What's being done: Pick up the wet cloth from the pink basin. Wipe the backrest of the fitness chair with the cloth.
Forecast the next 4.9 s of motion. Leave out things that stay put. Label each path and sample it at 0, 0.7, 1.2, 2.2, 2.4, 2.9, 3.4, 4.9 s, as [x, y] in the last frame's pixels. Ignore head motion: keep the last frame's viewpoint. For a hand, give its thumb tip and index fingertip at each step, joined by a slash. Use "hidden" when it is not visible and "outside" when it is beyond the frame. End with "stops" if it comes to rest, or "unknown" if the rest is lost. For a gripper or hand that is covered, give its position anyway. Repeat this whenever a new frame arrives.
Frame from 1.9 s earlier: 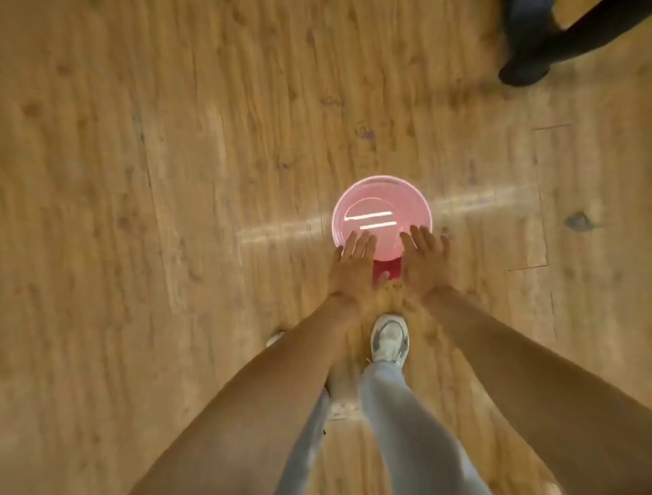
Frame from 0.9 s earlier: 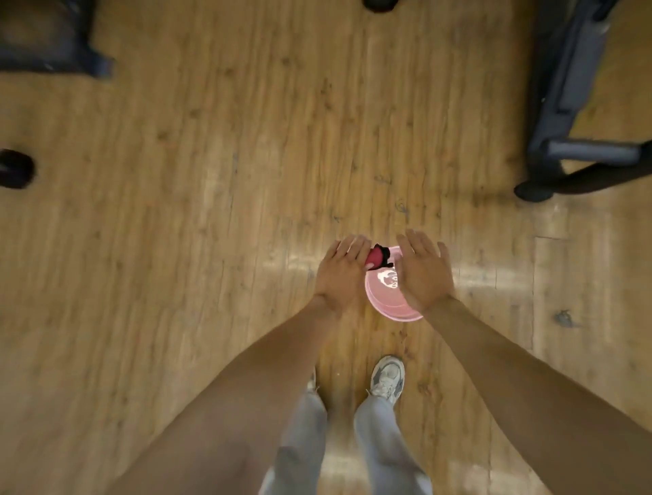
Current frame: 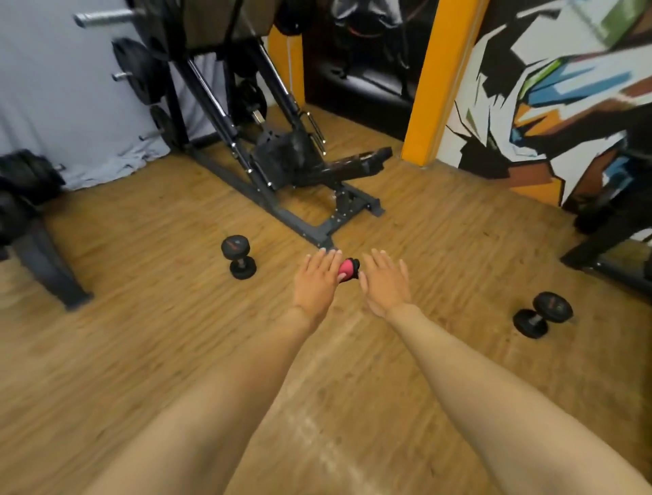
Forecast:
pink and black cloth: [347, 269] [287, 144] [310, 114] [357, 141] [363, 146] [361, 164] [365, 156] [371, 159]
left hand: [340, 273]/[336, 249] [279, 151]/[278, 133] [307, 116]/[307, 108] [347, 144]/[361, 137] [354, 148]/[368, 142] [353, 168]/[365, 159] [363, 161]/[368, 154] [367, 161]/[374, 156]
right hand: [363, 272]/[363, 260] [313, 152]/[317, 145] [330, 127]/[335, 122] [363, 157]/[370, 156] [360, 166]/[370, 162] [362, 171]/[371, 167] [365, 157]/[371, 154] [370, 158]/[377, 161]

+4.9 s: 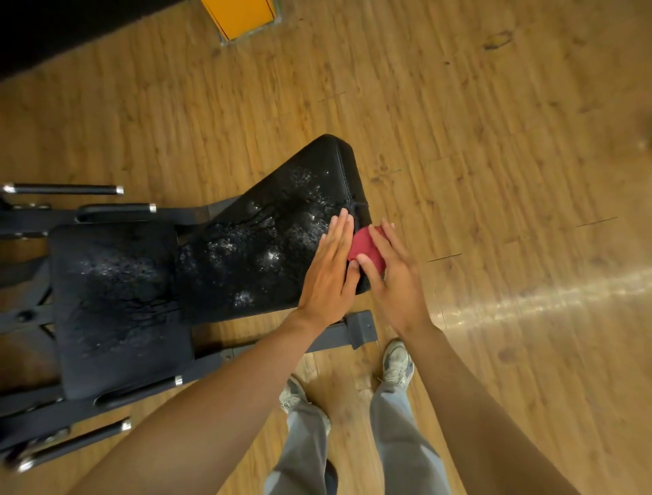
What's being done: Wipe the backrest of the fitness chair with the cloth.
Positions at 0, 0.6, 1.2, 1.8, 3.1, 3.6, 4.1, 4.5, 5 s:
pink and black cloth: [365, 249] [367, 233] [363, 217] [355, 188] [345, 151] [365, 219] [375, 273] [368, 247] [350, 151]
left hand: [351, 256]/[346, 219] [347, 233]/[343, 200] stops
right hand: [362, 253]/[373, 225] [375, 241]/[370, 217] [377, 221]/[367, 214] [366, 195]/[356, 173] [355, 159]/[347, 141] [381, 231]/[368, 206] [388, 286]/[377, 259] [378, 253]/[369, 230] [357, 154]/[350, 137]

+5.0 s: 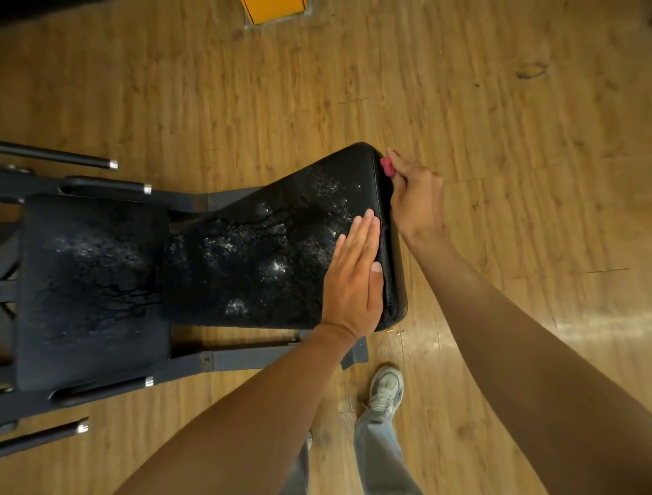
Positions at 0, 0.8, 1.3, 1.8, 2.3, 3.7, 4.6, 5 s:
pink and black cloth: [387, 166] [390, 210] [392, 236] [392, 245] [375, 236] [378, 329] [357, 281] [350, 271]
left hand: [371, 259]/[371, 220] [373, 259]/[373, 221] [373, 260]/[371, 221] [373, 258]/[371, 220] [359, 262]/[353, 220] [356, 330]/[366, 300] [340, 272]/[358, 250] [351, 273]/[363, 244]
right hand: [396, 170]/[389, 151] [400, 220]/[392, 194] [404, 245]/[394, 218] [402, 252]/[394, 230] [385, 244]/[373, 224] [401, 328]/[385, 275] [362, 318]/[378, 280] [357, 311]/[371, 279]

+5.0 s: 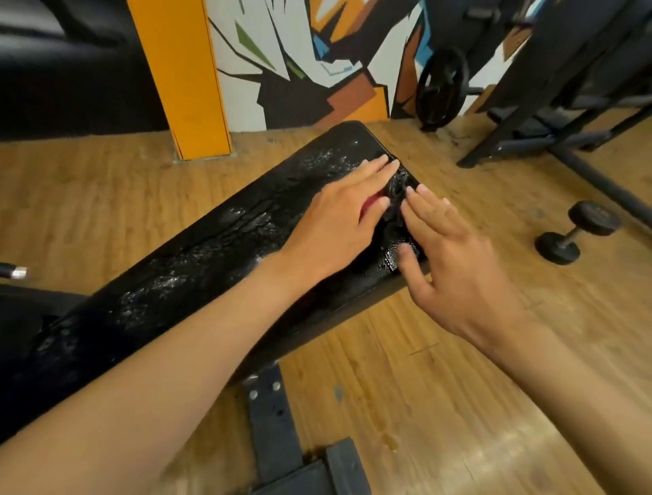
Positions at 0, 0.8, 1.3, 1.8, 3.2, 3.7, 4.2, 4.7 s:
pink and black cloth: [377, 202] [383, 180] [369, 135] [353, 124] [366, 132] [352, 137] [356, 129] [362, 129]
left hand: [382, 198]/[390, 154] [370, 181]/[383, 153] [351, 135]/[366, 142] [341, 144]/[361, 126] [350, 136]/[361, 103] [342, 139]/[344, 117] [338, 143]/[342, 104] [345, 134]/[351, 102]
right hand: [402, 242]/[406, 198] [394, 240]/[404, 198] [390, 207]/[391, 166] [390, 215]/[387, 185] [388, 211]/[380, 187] stops

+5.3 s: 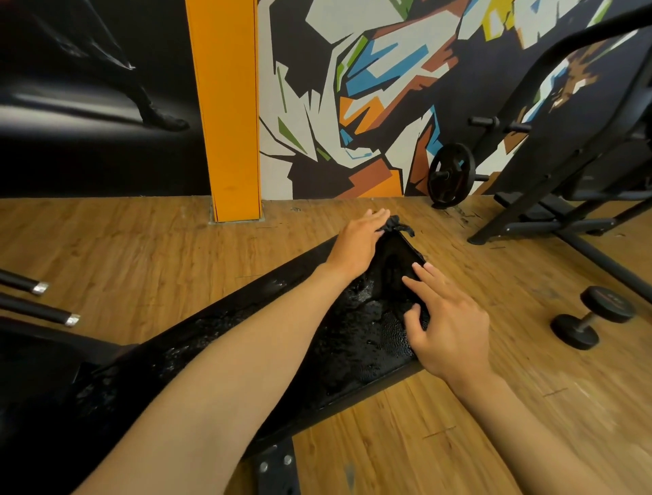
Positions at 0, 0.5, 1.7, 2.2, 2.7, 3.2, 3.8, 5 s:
pink and black cloth: [391, 226] [392, 232] [389, 247] [404, 267] [420, 307] [435, 336] [384, 374] [353, 234]
left hand: [373, 232]/[384, 209] [369, 237]/[383, 214] [361, 248]/[384, 228] [380, 270]/[400, 245] [392, 311]/[411, 282] [415, 358]/[435, 311] [365, 395]/[375, 346] [331, 240]/[337, 235]
right hand: [414, 303]/[406, 281] [415, 304]/[405, 282] [414, 304]/[406, 282] [419, 301]/[424, 268] [447, 320]/[438, 279] [476, 327]/[433, 284] [428, 318]/[408, 280] [391, 290]/[390, 259]

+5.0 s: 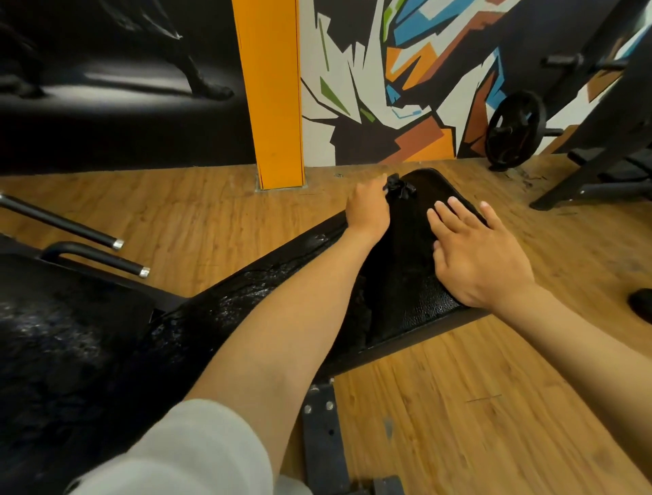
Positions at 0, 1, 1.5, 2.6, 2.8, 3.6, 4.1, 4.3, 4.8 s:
pink and black cloth: [397, 188] [413, 187] [426, 217] [451, 267] [440, 231] [428, 189] [434, 178] [439, 189] [466, 242]
left hand: [374, 194]/[380, 189] [394, 192]/[401, 177] [407, 226]/[416, 199] [424, 267]/[443, 239] [418, 236]/[427, 211] [410, 188]/[419, 171] [417, 182]/[425, 163] [418, 198]/[427, 173] [440, 259]/[457, 229]
right hand: [437, 241]/[437, 211] [438, 238]/[439, 209] [467, 242]/[455, 211] [473, 245]/[457, 212] [471, 247]/[456, 213] [433, 249]/[446, 218] [438, 244]/[456, 216] [452, 234]/[475, 213] [495, 242]/[475, 213]

